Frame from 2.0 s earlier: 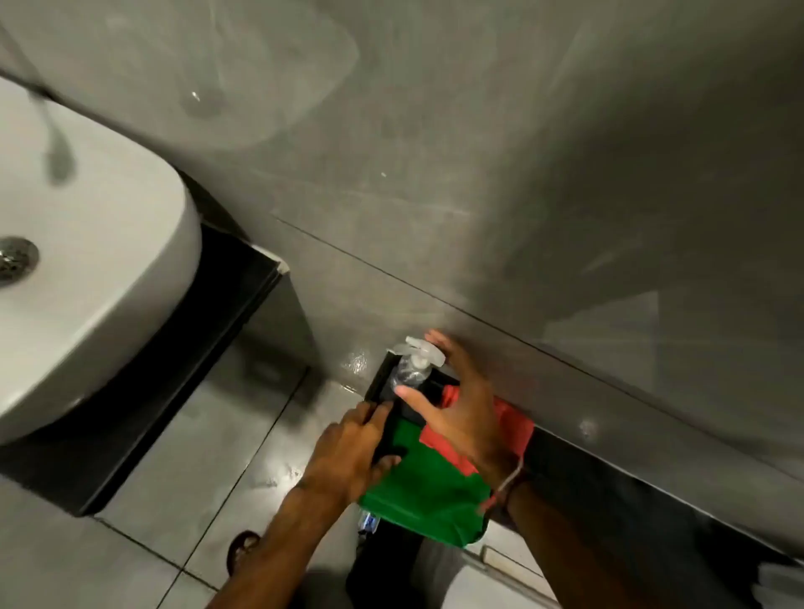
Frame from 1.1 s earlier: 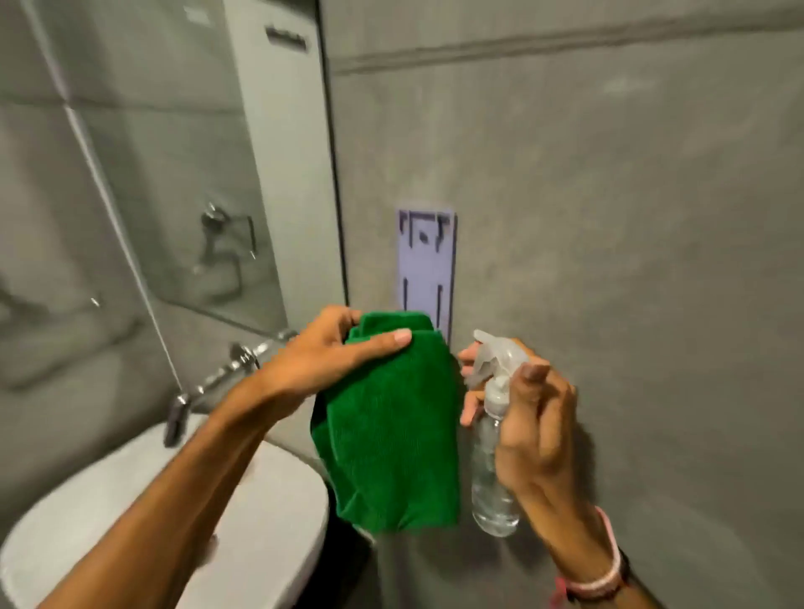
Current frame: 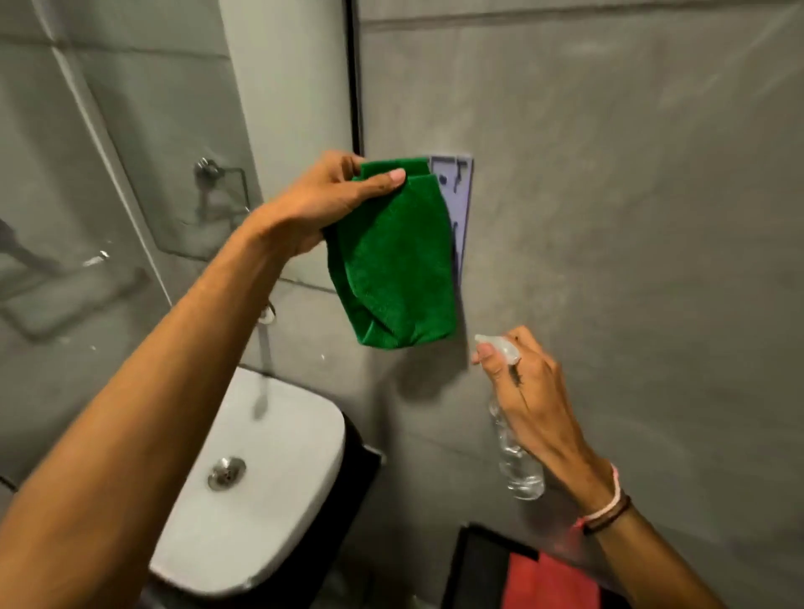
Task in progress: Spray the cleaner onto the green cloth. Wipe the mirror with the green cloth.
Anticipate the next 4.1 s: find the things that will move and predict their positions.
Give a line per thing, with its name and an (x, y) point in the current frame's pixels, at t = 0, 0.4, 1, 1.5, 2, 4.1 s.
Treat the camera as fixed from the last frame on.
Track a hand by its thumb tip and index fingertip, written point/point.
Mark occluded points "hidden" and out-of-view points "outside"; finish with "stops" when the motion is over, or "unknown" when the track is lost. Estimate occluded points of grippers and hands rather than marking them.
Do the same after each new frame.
clear spray bottle: (510, 429) (503, 544) (494, 535) hidden hidden hidden
green cloth: (394, 255) (405, 404) (395, 390) (325, 92) outside (265, 233)
left hand: (402, 181)/(405, 202) (417, 347)/(415, 364) (408, 343)/(407, 363) outside outside (272, 232)/(250, 236)
right hand: (482, 342)/(472, 361) (498, 512)/(502, 506) (491, 517)/(498, 503) (331, 21)/(317, 49) outside outside

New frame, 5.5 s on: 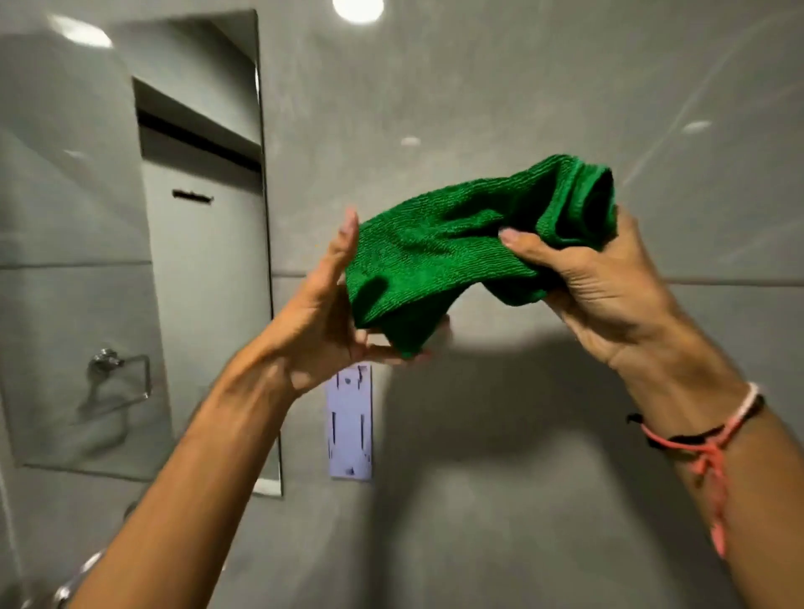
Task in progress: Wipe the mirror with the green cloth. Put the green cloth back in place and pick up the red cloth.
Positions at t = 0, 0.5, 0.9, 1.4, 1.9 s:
green cloth: (477, 245) outside outside outside outside
left hand: (374, 225)/(419, 241) outside outside outside outside
right hand: (507, 242)/(508, 205) outside outside outside outside

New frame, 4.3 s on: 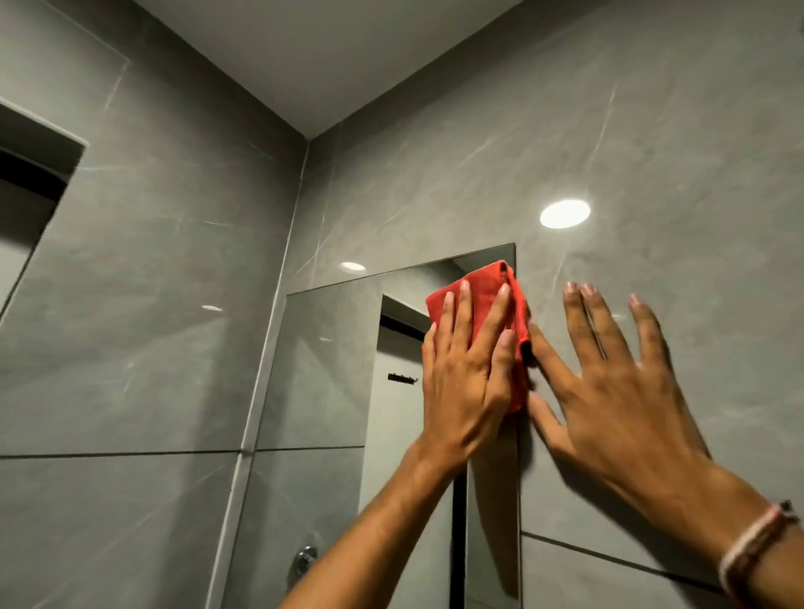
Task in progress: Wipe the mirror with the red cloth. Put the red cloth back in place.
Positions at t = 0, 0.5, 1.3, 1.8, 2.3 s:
red cloth: (482, 324) (271, 501) (461, 384) outside outside
left hand: (506, 336)/(500, 286) (264, 495)/(248, 473) (501, 388)/(433, 356) outside outside
right hand: (526, 396)/(538, 322) (529, 401)/(536, 323) (592, 376)/(584, 277) outside outside

